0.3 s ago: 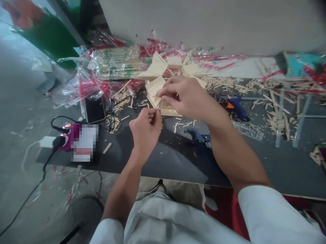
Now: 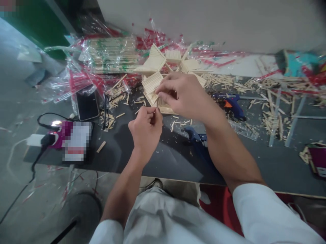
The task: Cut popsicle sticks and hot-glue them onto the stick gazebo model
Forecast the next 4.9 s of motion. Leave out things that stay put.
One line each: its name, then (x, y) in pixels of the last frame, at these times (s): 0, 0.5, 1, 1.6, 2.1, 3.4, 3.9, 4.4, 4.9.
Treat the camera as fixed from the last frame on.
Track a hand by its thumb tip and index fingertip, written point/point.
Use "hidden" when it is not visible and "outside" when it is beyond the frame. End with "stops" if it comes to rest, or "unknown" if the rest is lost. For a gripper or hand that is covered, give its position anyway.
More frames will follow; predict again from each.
left hand: (157, 111)/(156, 115) (157, 111)/(156, 115) (157, 110)/(156, 114) (159, 109)/(157, 114) (156, 114)/(154, 117) (159, 107)/(157, 112) (164, 103)/(164, 112) (162, 105)/(164, 113) (159, 110)/(162, 117)
right hand: (157, 94)/(152, 98) (165, 92)/(153, 99) (166, 92)/(153, 100) (158, 98)/(155, 102) (157, 100)/(156, 101) (153, 98)/(157, 100) (157, 97)/(158, 100) (159, 98)/(159, 102) (161, 98)/(158, 102)

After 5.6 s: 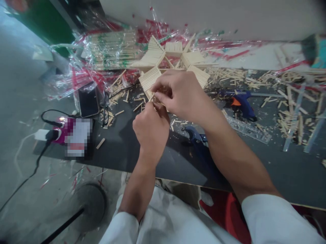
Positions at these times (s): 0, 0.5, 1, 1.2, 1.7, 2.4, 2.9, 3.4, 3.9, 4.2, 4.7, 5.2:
blue cutting pliers: (197, 139) (197, 139) (197, 139) (197, 139) (197, 139) (197, 139) (197, 139) (197, 139) (197, 139) (197, 139) (197, 139) (202, 144)
short wooden stick piece: (152, 98) (151, 99) (153, 101) (159, 112) (173, 134) (171, 126) (174, 126) (174, 125) (175, 127) (175, 127) (176, 131) (178, 130)
left hand: (156, 108)/(158, 114) (156, 108)/(156, 113) (156, 109)/(157, 118) (156, 117)/(156, 129) (169, 135)/(164, 141) (167, 129)/(164, 134) (170, 129)/(168, 130) (170, 129)/(168, 131) (171, 130)/(170, 132) (171, 131)/(170, 134) (169, 133)/(169, 133) (169, 133)/(172, 136)
right hand: (158, 95)/(154, 99) (155, 94)/(154, 99) (161, 91)/(152, 89) (182, 101)/(173, 100) (175, 137)/(172, 136) (170, 132)/(174, 130) (173, 132)/(176, 129) (173, 132)/(176, 130) (175, 132)/(177, 131) (175, 133)/(178, 132) (180, 134)/(181, 130) (206, 155)/(211, 136)

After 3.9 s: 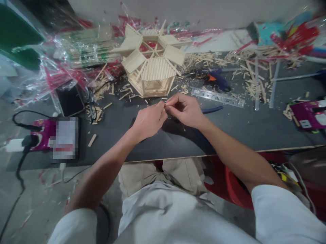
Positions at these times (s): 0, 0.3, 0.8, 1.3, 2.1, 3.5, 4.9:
blue cutting pliers: (210, 110) (210, 110) (210, 110) (193, 119) (179, 117) (180, 123) (194, 164)
short wooden stick piece: (165, 106) (165, 105) (167, 108) (169, 109) (169, 110) (168, 112) hidden
left hand: (162, 111)/(162, 115) (162, 111)/(162, 116) (161, 112)/(161, 115) (161, 113)/(164, 117) (165, 113)/(165, 120) (166, 118)/(164, 124) (169, 149)/(172, 153)
right hand: (166, 108)/(168, 108) (166, 109)/(169, 109) (171, 108)/(171, 107) (199, 128)/(199, 111) (184, 128)/(174, 127) (177, 133)/(180, 144) (197, 159)/(198, 181)

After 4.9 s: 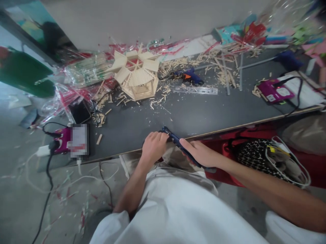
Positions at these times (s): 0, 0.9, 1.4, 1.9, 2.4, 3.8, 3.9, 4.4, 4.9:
blue cutting pliers: (177, 141) (176, 136) (181, 118) (178, 113) stops
blue hot glue gun: (190, 75) (190, 75) (190, 75) (190, 75) (190, 75) (190, 37) (190, 33) (144, 33) (141, 50)
left hand: (162, 138)/(165, 141) (162, 136)/(163, 142) (151, 123)/(150, 123) (151, 104)/(156, 106) (151, 103)/(155, 107) (138, 104)/(142, 103) (138, 103)/(141, 103) (142, 104)/(143, 104) (143, 104)/(143, 104)
right hand: (179, 138)/(187, 159) (179, 132)/(192, 154) (182, 122)/(194, 122) (177, 118)/(187, 107) (177, 118)/(181, 105) unknown

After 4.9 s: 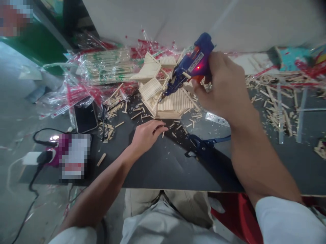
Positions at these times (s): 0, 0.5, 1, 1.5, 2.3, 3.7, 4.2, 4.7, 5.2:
blue hot glue gun: (194, 63) (191, 65) (192, 65) (194, 64) (195, 62) (198, 60) (199, 59) (201, 57) (202, 56)
right hand: (193, 85)/(196, 70) (193, 85)/(194, 74) (196, 80)/(195, 73) (195, 81)/(195, 71) (200, 80)/(199, 72) (182, 89)/(203, 71) (202, 80)/(201, 70) (203, 79)/(204, 70) (204, 77)/(204, 66)

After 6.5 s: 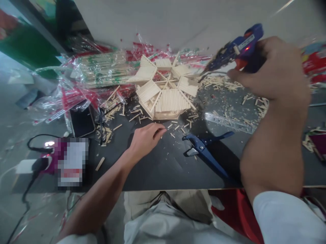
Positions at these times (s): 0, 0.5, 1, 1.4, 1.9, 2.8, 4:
blue hot glue gun: (239, 50) (230, 107) stops
left hand: (164, 130)/(164, 130) (163, 130)/(164, 130) (163, 131)/(164, 130) (164, 131)/(164, 130) (164, 131)/(164, 130) (159, 125)/(159, 124) (159, 126)/(160, 122)
right hand: (230, 78)/(241, 57) (220, 86)/(228, 81) (155, 107)/(154, 88) (161, 88)/(162, 81) (205, 59)/(206, 59) (196, 86)/(191, 89) (214, 99)/(217, 100)

